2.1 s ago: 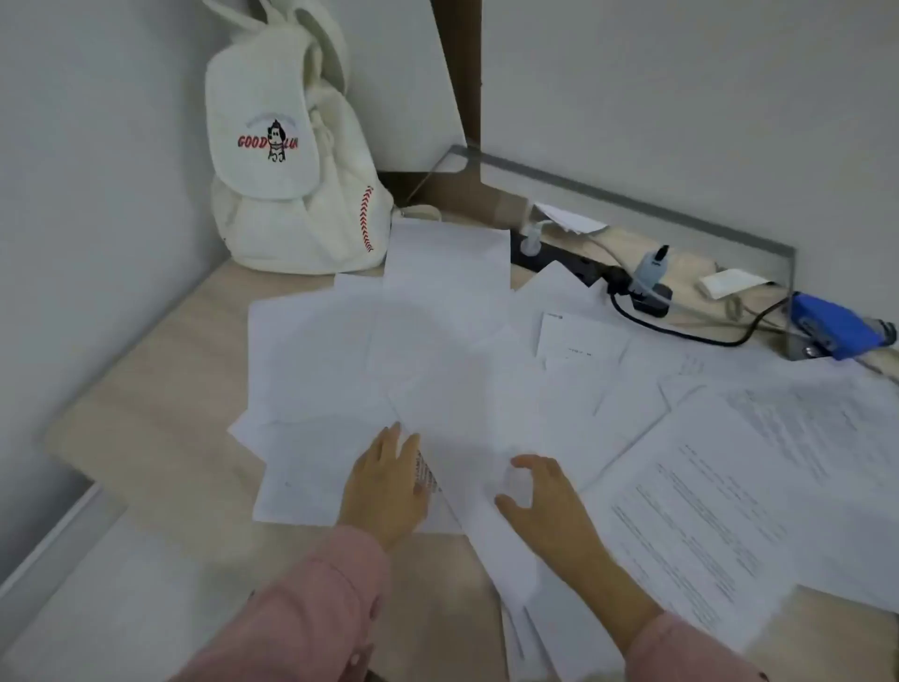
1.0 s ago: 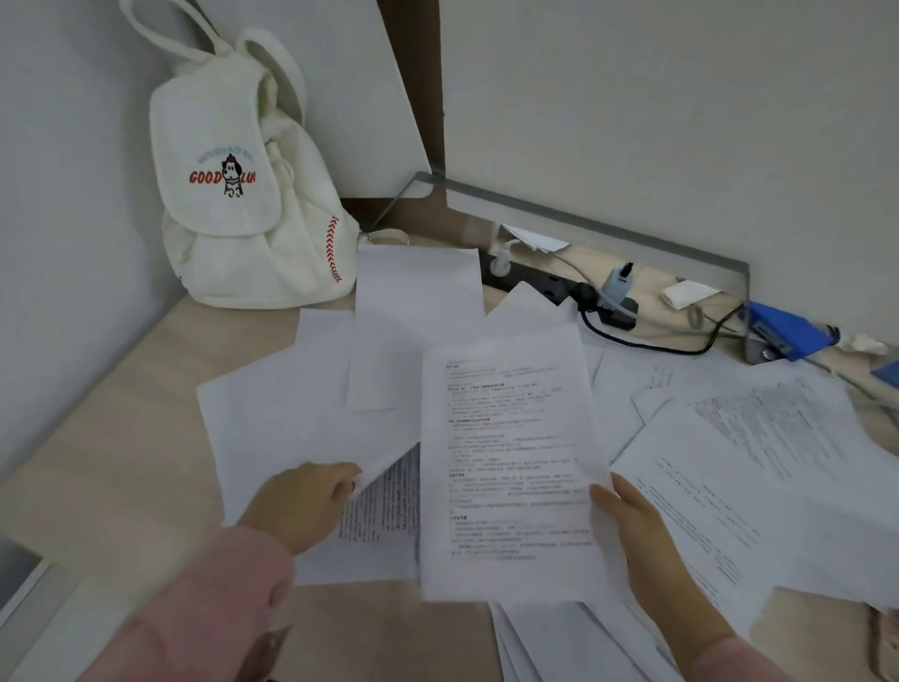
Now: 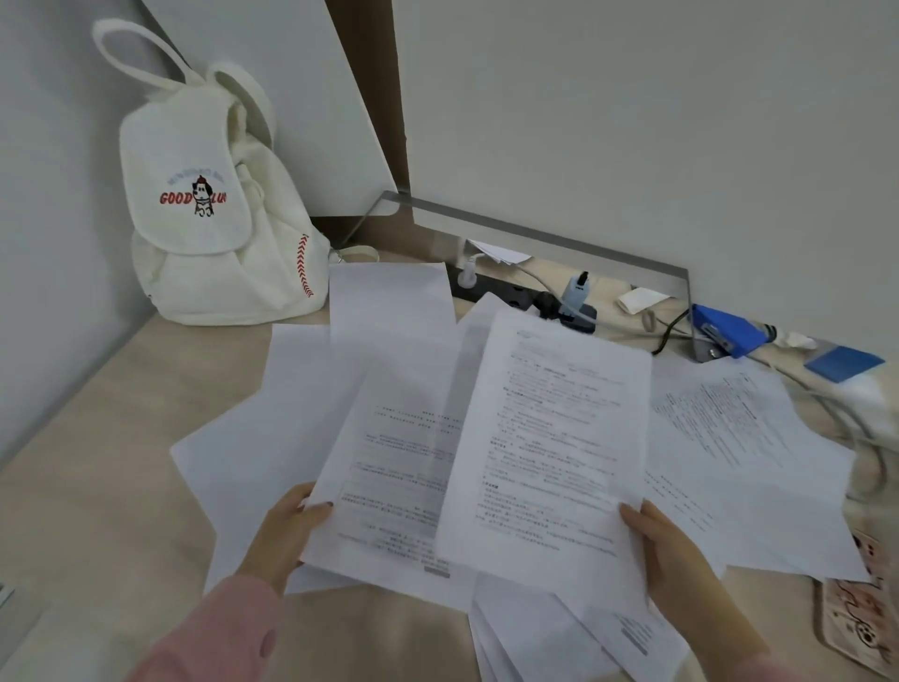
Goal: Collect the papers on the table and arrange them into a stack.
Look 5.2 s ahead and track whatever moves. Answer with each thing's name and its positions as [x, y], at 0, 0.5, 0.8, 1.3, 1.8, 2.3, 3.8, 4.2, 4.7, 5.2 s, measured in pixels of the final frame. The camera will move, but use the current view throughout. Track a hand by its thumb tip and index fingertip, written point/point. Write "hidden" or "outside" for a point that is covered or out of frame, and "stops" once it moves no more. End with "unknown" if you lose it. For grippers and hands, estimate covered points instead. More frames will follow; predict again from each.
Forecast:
printed sheet with dense text: [551, 453] [508, 506] [418, 511] [498, 473] [533, 522] [507, 524] [521, 594] [524, 600] hidden hidden
printed white sheet: [393, 478] [331, 517] [334, 481] hidden hidden hidden hidden hidden hidden hidden
printed sheet with boxed paragraphs: [681, 506] [681, 506] [681, 506] [681, 506] [681, 506] [643, 537] [563, 484] [552, 488] [520, 498] [505, 499]
left hand: [332, 508]/[338, 488] [309, 464]/[330, 439] [368, 450]/[391, 438] [354, 330]/[376, 381] [484, 488]/[484, 464] [454, 505]/[460, 487] [483, 497]/[483, 496] [451, 515]/[454, 503] [473, 513]/[470, 495] [457, 497]/[451, 480]
right hand: [618, 507]/[600, 488] [588, 467]/[587, 479] [485, 427]/[488, 434] [606, 410]/[593, 406] [627, 525]/[610, 511] [683, 585]/[690, 587] [568, 546]/[549, 560] [658, 547]/[656, 544] [570, 597]/[571, 602] [751, 525]/[753, 545]

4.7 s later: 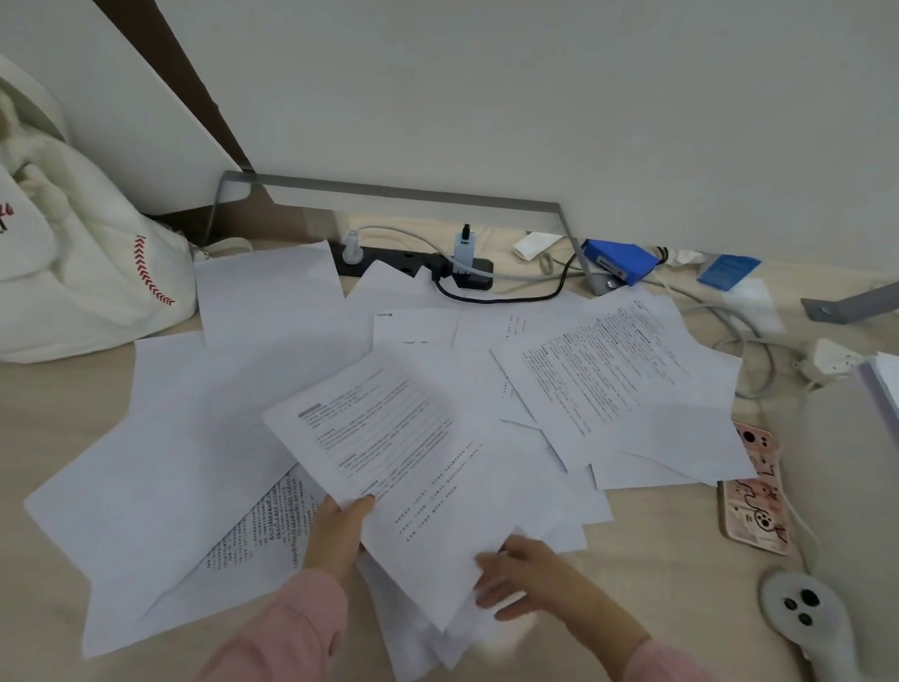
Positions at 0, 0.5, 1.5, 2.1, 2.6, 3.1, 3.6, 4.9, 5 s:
printed sheet with boxed paragraphs: [414, 471] [408, 476] [401, 469] [383, 463] [332, 419] [314, 438] [304, 427] [283, 414] [286, 409]
printed sheet with dense text: [604, 373] [604, 373] [590, 351] [666, 312] [526, 408] [407, 430] [529, 368] [409, 463] [406, 462]
printed sheet with boxed paragraphs: hidden hidden hidden [507, 363] [411, 516] [428, 577] [409, 482] [313, 415] hidden
left hand: [375, 497]/[373, 479] [359, 484]/[356, 468] [350, 478]/[352, 464] [324, 475]/[319, 460] [321, 479]/[323, 461] [358, 503]/[358, 474] [338, 503]/[338, 483] [351, 493]/[353, 491] [348, 485]/[347, 485]
right hand: [476, 558]/[479, 563] [653, 444]/[662, 462] [612, 404]/[664, 437] [674, 393]/[677, 392] [588, 451]/[575, 448] [481, 406]/[478, 414] [598, 394]/[588, 394] [528, 424]/[538, 387] [560, 425]/[573, 386]

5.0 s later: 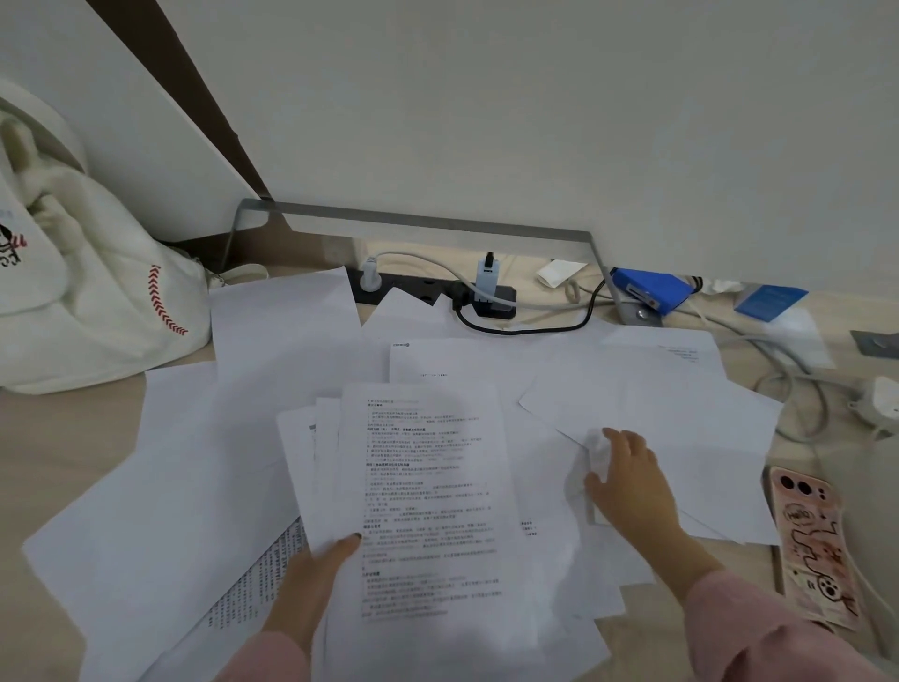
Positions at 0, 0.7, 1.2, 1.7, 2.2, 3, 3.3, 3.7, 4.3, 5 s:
printed sheet with boxed paragraphs: [298, 453] [320, 445] [320, 448] hidden hidden hidden hidden hidden hidden hidden
printed sheet with dense text: [428, 520] [446, 510] [449, 504] [401, 445] [427, 511] [436, 449] hidden hidden hidden hidden
printed sheet with table and heading: [660, 429] [660, 423] [595, 457] [512, 477] [578, 600] [487, 589] [491, 589] [495, 565] [471, 551] [467, 559]
printed sheet with dense text: [674, 352] [674, 352] [674, 352] [674, 352] [674, 352] [674, 352] [674, 352] [674, 352] [651, 432] [617, 459]
left hand: [363, 537]/[361, 537] [379, 524]/[380, 518] [381, 530]/[380, 520] [381, 539]/[377, 520] [377, 557]/[377, 537] [393, 551]/[379, 523] [401, 541]/[394, 500] [415, 537]/[412, 532] [397, 535]/[391, 530] [388, 539]/[395, 528]
right hand: [593, 471]/[607, 428] [650, 465]/[656, 468] [608, 450]/[607, 451] [596, 517]/[582, 515] [599, 473]/[564, 462] [589, 498]/[605, 465] [586, 516]/[602, 495] [606, 463]/[618, 446] [680, 500]/[746, 498] [683, 529]/[667, 504]

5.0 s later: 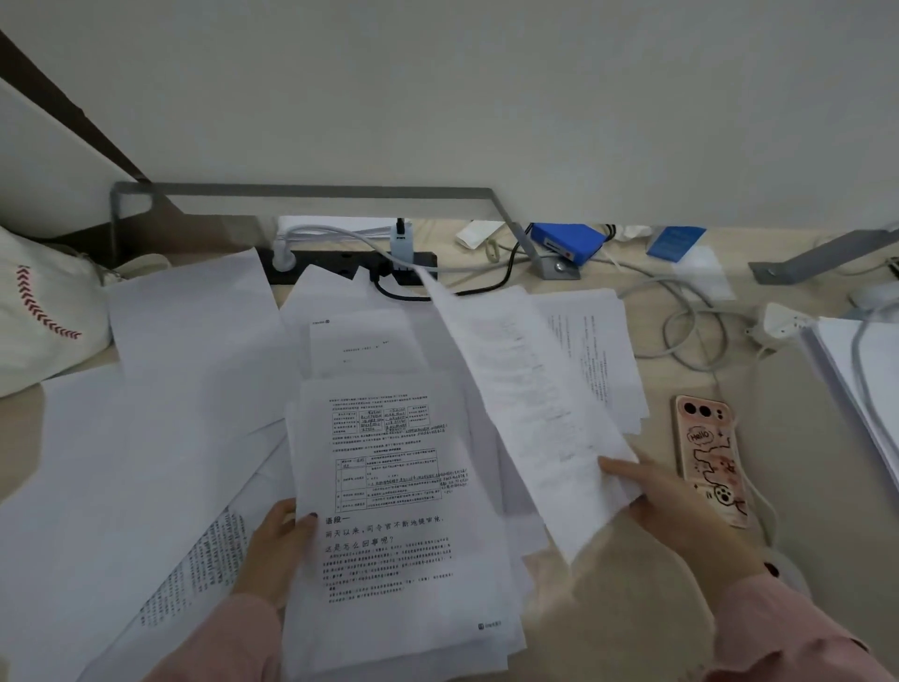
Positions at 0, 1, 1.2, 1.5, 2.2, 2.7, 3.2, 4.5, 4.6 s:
printed sheet with table and heading: [393, 520] [324, 431] hidden hidden hidden hidden hidden hidden hidden
printed sheet with dense text: [534, 408] [382, 551] [372, 532] [360, 518] [359, 519] [300, 550] [313, 414] hidden hidden
paper stack with boxed-text top sheet: [379, 342] [379, 342] [435, 365] [438, 362] [472, 304] [397, 501] [354, 555] [336, 450] [341, 448]
left hand: [317, 514]/[324, 502] [322, 530]/[322, 510] [299, 526]/[307, 515] [285, 523]/[295, 519] [286, 531]/[297, 517] [266, 495]/[300, 512] [317, 551]/[314, 509] [269, 484]/[275, 451] [271, 475]/[266, 452]
right hand: [593, 463]/[581, 442] [384, 409]/[384, 368] [490, 404]/[499, 397] [522, 422]/[527, 424] [524, 352]/[521, 361] [353, 551]/[358, 549] [388, 506]/[387, 481] [439, 452]/[429, 434] [461, 450]/[446, 426]

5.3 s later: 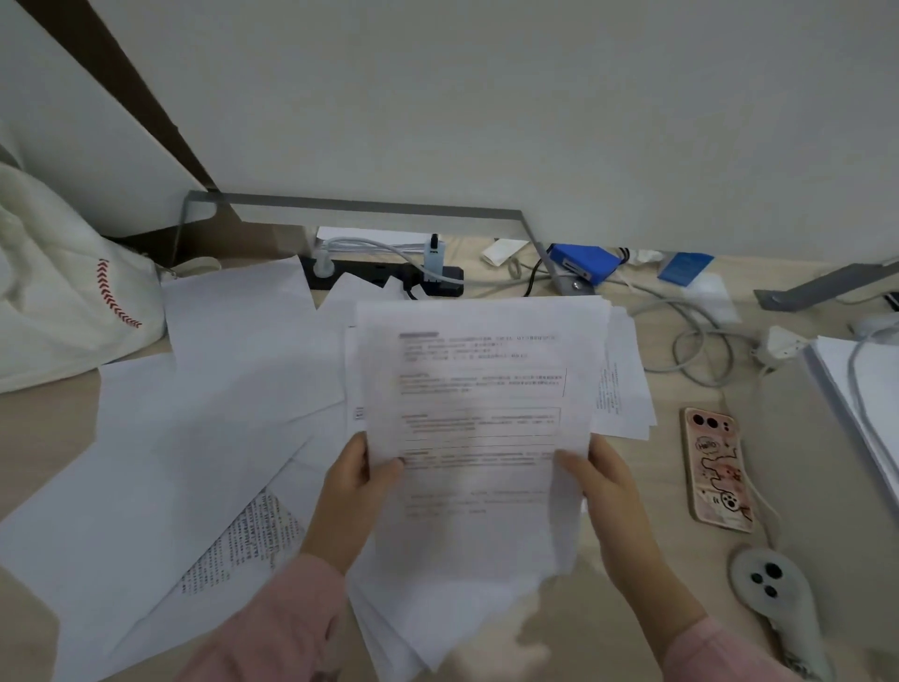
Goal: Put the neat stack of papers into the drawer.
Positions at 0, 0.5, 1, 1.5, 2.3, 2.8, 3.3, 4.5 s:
paper stack with boxed-text top sheet: [475, 443] [606, 548] [596, 491] stops
printed sheet with table and heading: [419, 417] [419, 417] [419, 417] [403, 417] [420, 359] [390, 413] [352, 529] [319, 462]
white sheet with short printed lines: [246, 345] [246, 345] [246, 345] [250, 347] [247, 370] [235, 490] [269, 442] [224, 461]
left hand: [401, 457]/[409, 435] [522, 519]/[538, 515] [326, 447]/[330, 431] [279, 452]/[264, 409] [181, 351]/[221, 341] [151, 497]/[164, 485] [197, 429]/[208, 436] [196, 489]/[212, 470]
right hand: [560, 454]/[545, 439] [672, 539]/[662, 520] [481, 450]/[488, 421] [445, 442]/[490, 417] [476, 384]/[479, 379] [472, 427]/[454, 420] [413, 407]/[394, 406] [403, 460]/[394, 466]

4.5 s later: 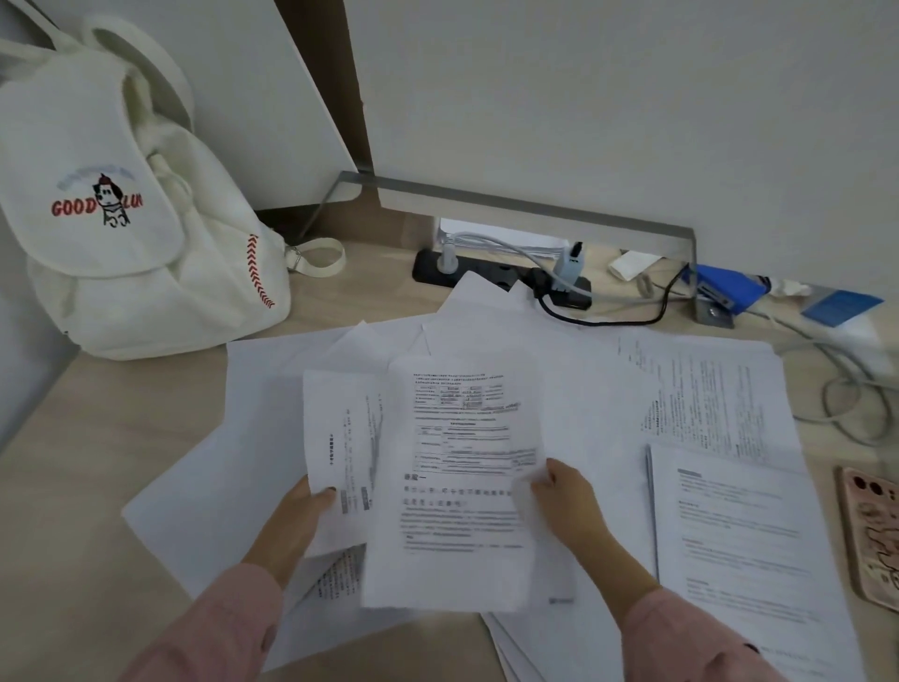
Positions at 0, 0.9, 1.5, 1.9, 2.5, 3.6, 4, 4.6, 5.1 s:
printed sheet with table and heading: [464, 478] [416, 513] [410, 505] [353, 528] [369, 538] hidden hidden hidden hidden
printed sheet with dense text: [590, 394] [590, 394] [590, 394] [525, 397] [529, 412] [375, 566] [250, 584] [230, 597] [278, 573]
plain white sheet: hidden hidden hidden [334, 375] [334, 375] [334, 375] [390, 424] [385, 421] [471, 354]
left hand: [334, 489]/[342, 467] [335, 489]/[340, 476] [338, 454]/[342, 460] [286, 487]/[283, 469] [296, 511]/[298, 493] [331, 526]/[336, 504] [220, 561]/[229, 540] [204, 580]/[208, 560] [240, 493]/[241, 436]
right hand: [546, 486]/[544, 494] [441, 443]/[460, 405] [477, 460]/[464, 454] [476, 451]/[471, 437] [505, 481]/[496, 431] [481, 567]/[458, 553] [453, 451]/[465, 423] [440, 437]/[435, 430] [527, 375]/[474, 377]

